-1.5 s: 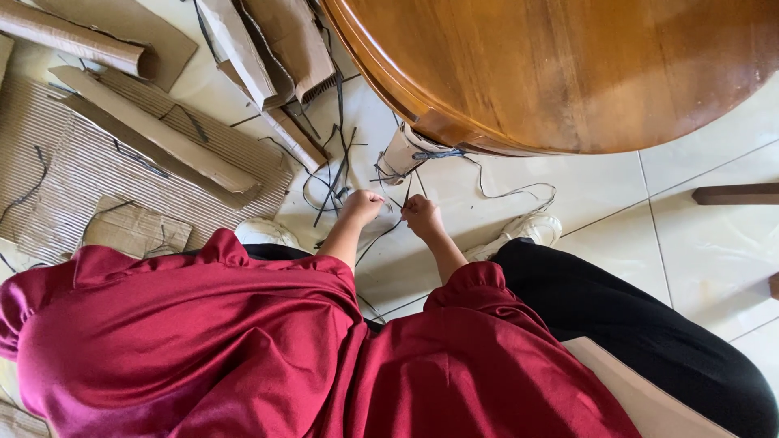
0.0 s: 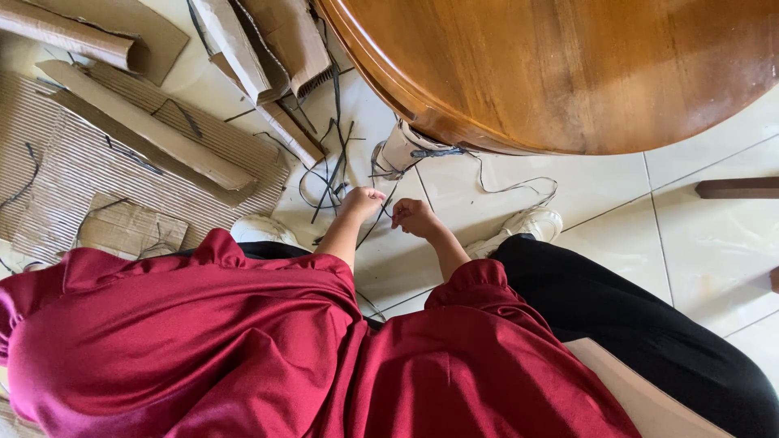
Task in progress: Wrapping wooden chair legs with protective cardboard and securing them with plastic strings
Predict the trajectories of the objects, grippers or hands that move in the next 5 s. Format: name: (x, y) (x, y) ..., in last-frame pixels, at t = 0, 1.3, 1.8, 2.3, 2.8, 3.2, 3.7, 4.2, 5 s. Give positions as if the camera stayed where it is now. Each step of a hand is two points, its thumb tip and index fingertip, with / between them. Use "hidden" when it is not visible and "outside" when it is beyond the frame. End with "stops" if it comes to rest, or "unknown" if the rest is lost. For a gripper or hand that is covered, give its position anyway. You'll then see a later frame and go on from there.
black plastic string: (387, 201) (392, 193) (392, 186) (394, 188) (397, 196) stops
left hand: (380, 203)/(384, 201) (390, 212)/(387, 211) (395, 214)/(396, 210) (390, 190)/(393, 183) (386, 199)/(392, 194) (387, 200)/(392, 196) stops
right hand: (396, 220)/(393, 216) (389, 202)/(390, 202) (387, 190)/(388, 192) (386, 205)/(389, 201) (394, 200)/(403, 197) (390, 197)/(403, 198) (390, 199)/(400, 197) (395, 203)/(401, 199) (395, 206)/(399, 201)

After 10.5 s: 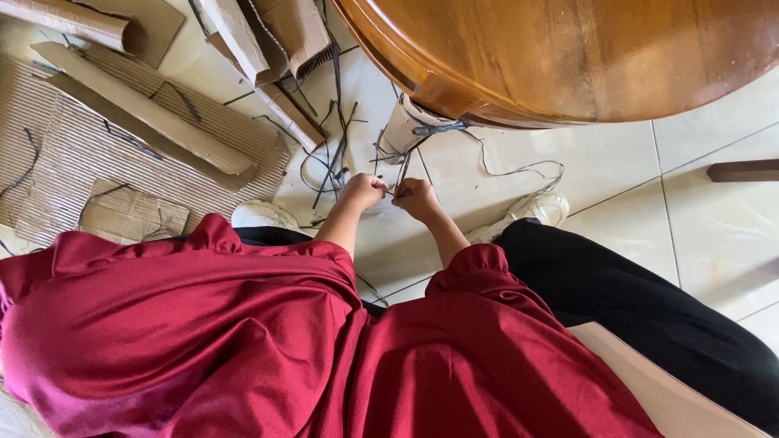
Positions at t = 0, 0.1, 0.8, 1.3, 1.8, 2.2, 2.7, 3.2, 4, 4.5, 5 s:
left hand: (382, 193)/(386, 192) (382, 193)/(386, 192) (381, 192)/(387, 190) (381, 193)/(388, 193) (383, 191)/(391, 189) (384, 193)/(391, 188) (385, 198)/(392, 191) (381, 185)/(389, 182) (395, 190)/(398, 179) stops
right hand: (395, 203)/(397, 196) (396, 203)/(397, 197) (399, 205)/(401, 199) (394, 209)/(397, 202) (391, 210)/(392, 203) (405, 193)/(408, 189) (404, 197)/(403, 192) (381, 217)/(381, 214) (386, 201)/(390, 204) (388, 197)/(394, 188) (389, 200)/(394, 194)

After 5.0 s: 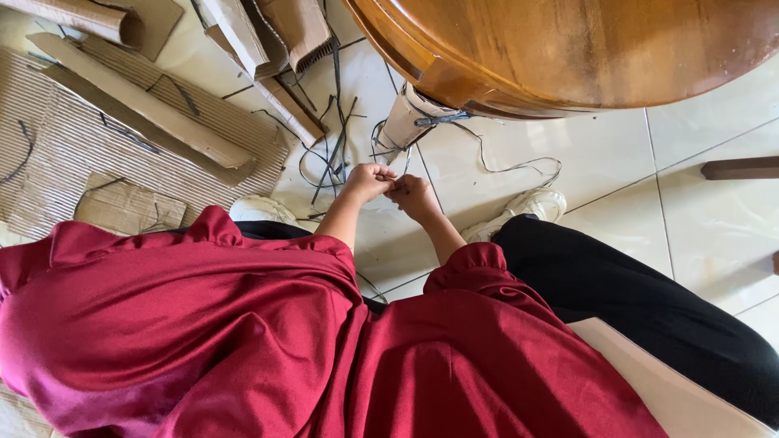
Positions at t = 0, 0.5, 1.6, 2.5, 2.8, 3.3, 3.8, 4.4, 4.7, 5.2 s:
black plastic string: (404, 170) (404, 179) (404, 165) (399, 153) stops
left hand: (395, 186)/(395, 176) (388, 191)/(391, 182) (391, 173)/(386, 185) (356, 142)/(362, 146) (352, 140)/(359, 146) (355, 142)/(361, 146) (369, 148)/(376, 153) (370, 148)/(377, 152) (364, 145)/(372, 147) (359, 142)/(366, 146)
right hand: (389, 194)/(393, 188) (396, 195)/(400, 193) (394, 181)/(391, 181) (434, 165)/(422, 175) (449, 157)/(436, 165) (452, 155)/(442, 162) (456, 153)/(445, 162) (454, 154)/(444, 164) (458, 151)/(448, 162) (460, 152)/(450, 164)

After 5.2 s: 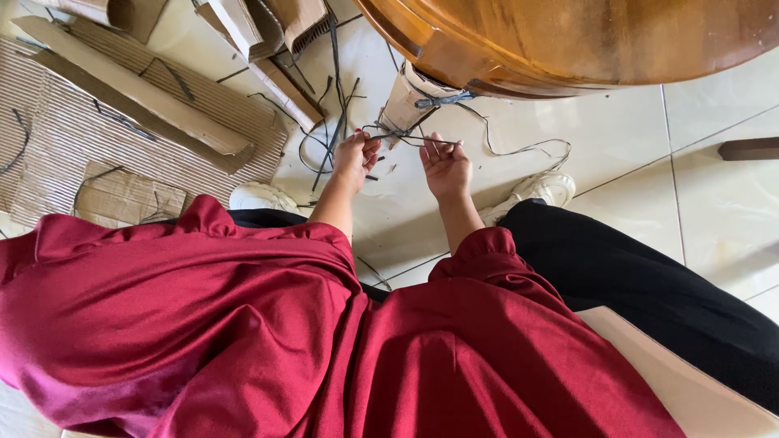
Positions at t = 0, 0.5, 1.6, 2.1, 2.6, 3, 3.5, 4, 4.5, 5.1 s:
left hand: (358, 131)/(365, 135) (378, 138)/(386, 140) (396, 147)/(391, 146) (391, 150)/(388, 153) (394, 159)/(388, 163) (383, 140)/(386, 143) (387, 143)/(387, 146) (374, 135)/(379, 132) (365, 121)/(365, 133) (392, 145)/(394, 144)
right hand: (461, 139)/(451, 151) (422, 137)/(420, 154) (398, 153)/(403, 153) (402, 159)/(404, 157) (411, 171)/(419, 168) (400, 177)/(405, 179) (398, 149)/(411, 139) (406, 139)/(411, 157) (405, 155)/(411, 170) (406, 156)/(408, 172)

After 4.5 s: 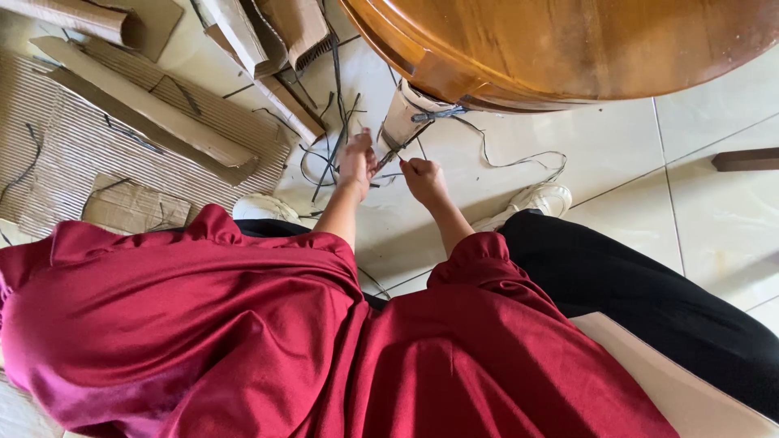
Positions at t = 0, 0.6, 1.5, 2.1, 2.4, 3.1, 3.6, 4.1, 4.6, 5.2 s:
left hand: (367, 133)/(367, 144) (393, 156)/(395, 155) (392, 161)/(395, 151) (396, 165)/(397, 154) (395, 163)/(396, 152) (397, 170)/(396, 159) (397, 173)/(398, 165) (395, 176)/(397, 167) (397, 173)/(398, 168) (399, 168)/(400, 166)

